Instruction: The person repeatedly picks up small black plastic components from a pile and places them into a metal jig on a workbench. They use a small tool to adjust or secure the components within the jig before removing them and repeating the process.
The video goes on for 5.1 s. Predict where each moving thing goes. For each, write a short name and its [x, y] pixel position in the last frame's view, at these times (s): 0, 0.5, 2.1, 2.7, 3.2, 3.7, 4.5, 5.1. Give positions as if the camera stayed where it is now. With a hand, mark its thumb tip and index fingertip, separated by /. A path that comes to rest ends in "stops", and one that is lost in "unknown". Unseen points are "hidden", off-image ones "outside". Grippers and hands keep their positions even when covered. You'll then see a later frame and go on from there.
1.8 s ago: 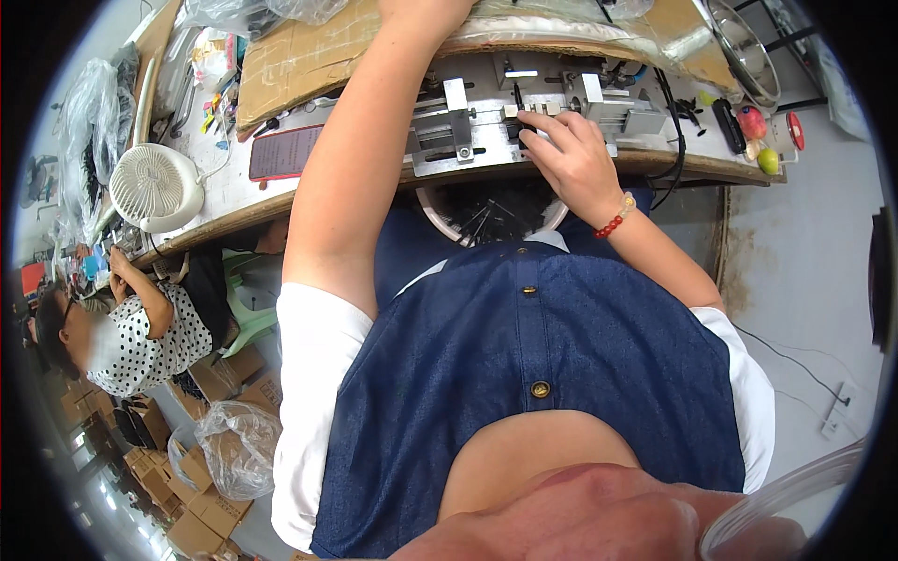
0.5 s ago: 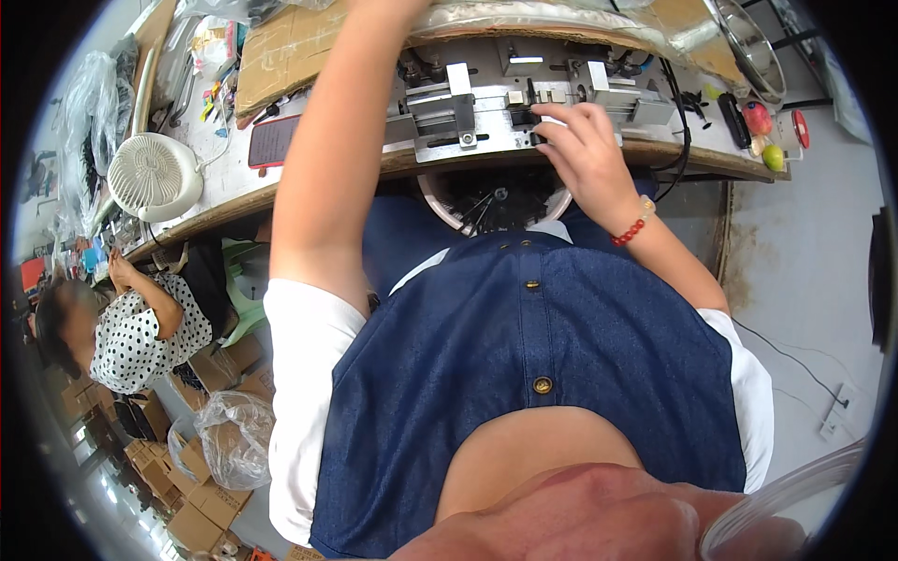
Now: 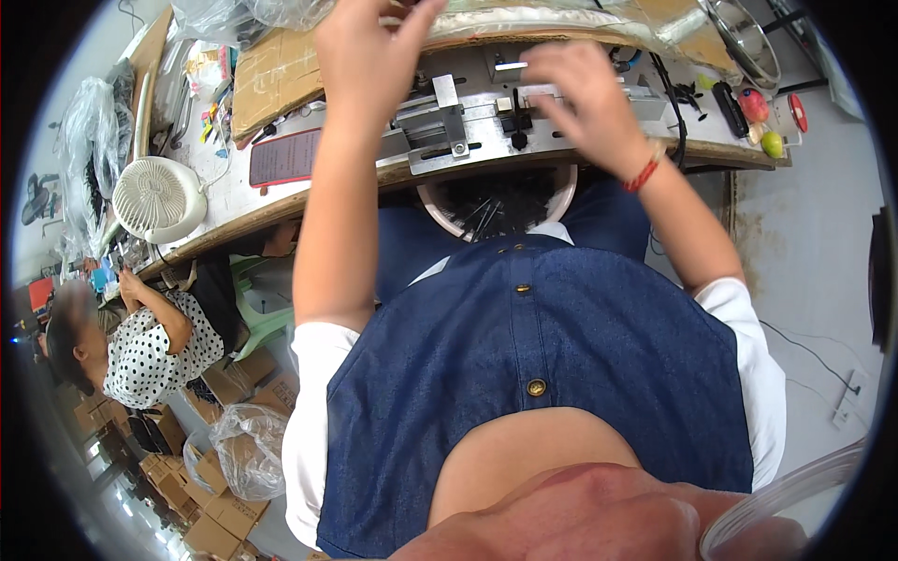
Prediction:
black plastic stem with knob: [397, 11] [514, 99] hidden hidden hidden hidden hidden hidden
black plastic stem with knob: hidden hidden [516, 109] [518, 131] hidden hidden hidden hidden
black plastic stem with knob: hidden hidden hidden [574, 53] [509, 101] hidden hidden hidden
black plastic stem with knob: hidden hidden hidden hidden hidden outside [510, 98] hidden
left hand: [431, 13]/outside [526, 144]/[527, 125] [516, 148]/[524, 128] [516, 84]/[525, 62] outside outside [522, 143]/[527, 123] outside
right hand: [536, 85]/[532, 69] outside outside [581, 87]/[571, 70] [527, 146]/[519, 132] outside outside [531, 153]/[526, 139]

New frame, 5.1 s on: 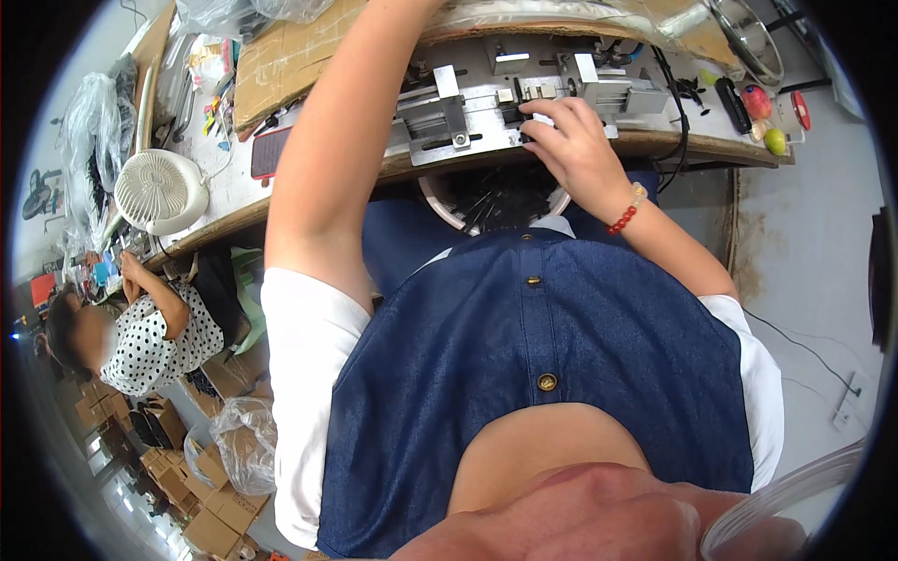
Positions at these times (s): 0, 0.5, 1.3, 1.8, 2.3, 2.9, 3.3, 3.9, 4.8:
black plastic stem with knob: hidden hidden hidden [518, 95] [517, 122] hidden hidden hidden hidden
black plastic stem with knob: hidden hidden hidden hidden outside [466, 70] [511, 94] hidden hidden
left hand: outside outside [514, 116]/[525, 96] outside outside [480, 112]/[483, 76] [525, 136]/[523, 119] [435, 13]/outside [522, 138]/[526, 118]
right hand: [533, 144]/[528, 129] [535, 102]/[531, 79] [562, 15]/[564, 8] [524, 137]/[520, 122] [550, 46]/[552, 27] outside outside [538, 139]/[533, 119] outside

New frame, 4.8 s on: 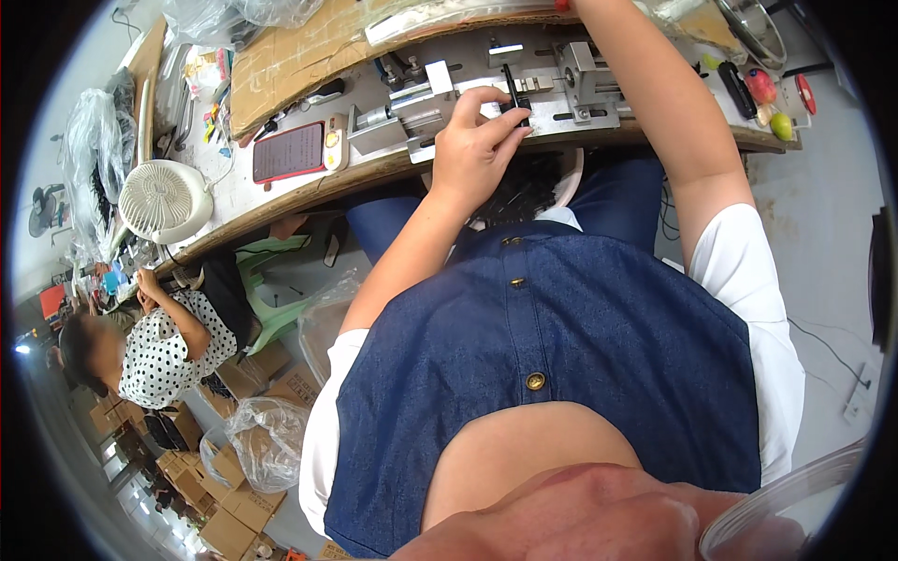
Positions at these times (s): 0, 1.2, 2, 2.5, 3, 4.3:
black plastic stem with knob: hidden hidden [508, 83] [516, 117] hidden hidden
black plastic stem with knob: hidden hidden hidden [561, 76] [513, 87] hidden
left hand: [524, 132]/[526, 111] outside [528, 128]/[527, 109] [494, 26]/[498, 7] outside [504, 183]/[505, 166]
right hand: outside [529, 131]/[517, 113] outside [570, 109]/[558, 81] [528, 130]/[520, 112] [532, 132]/[522, 115]

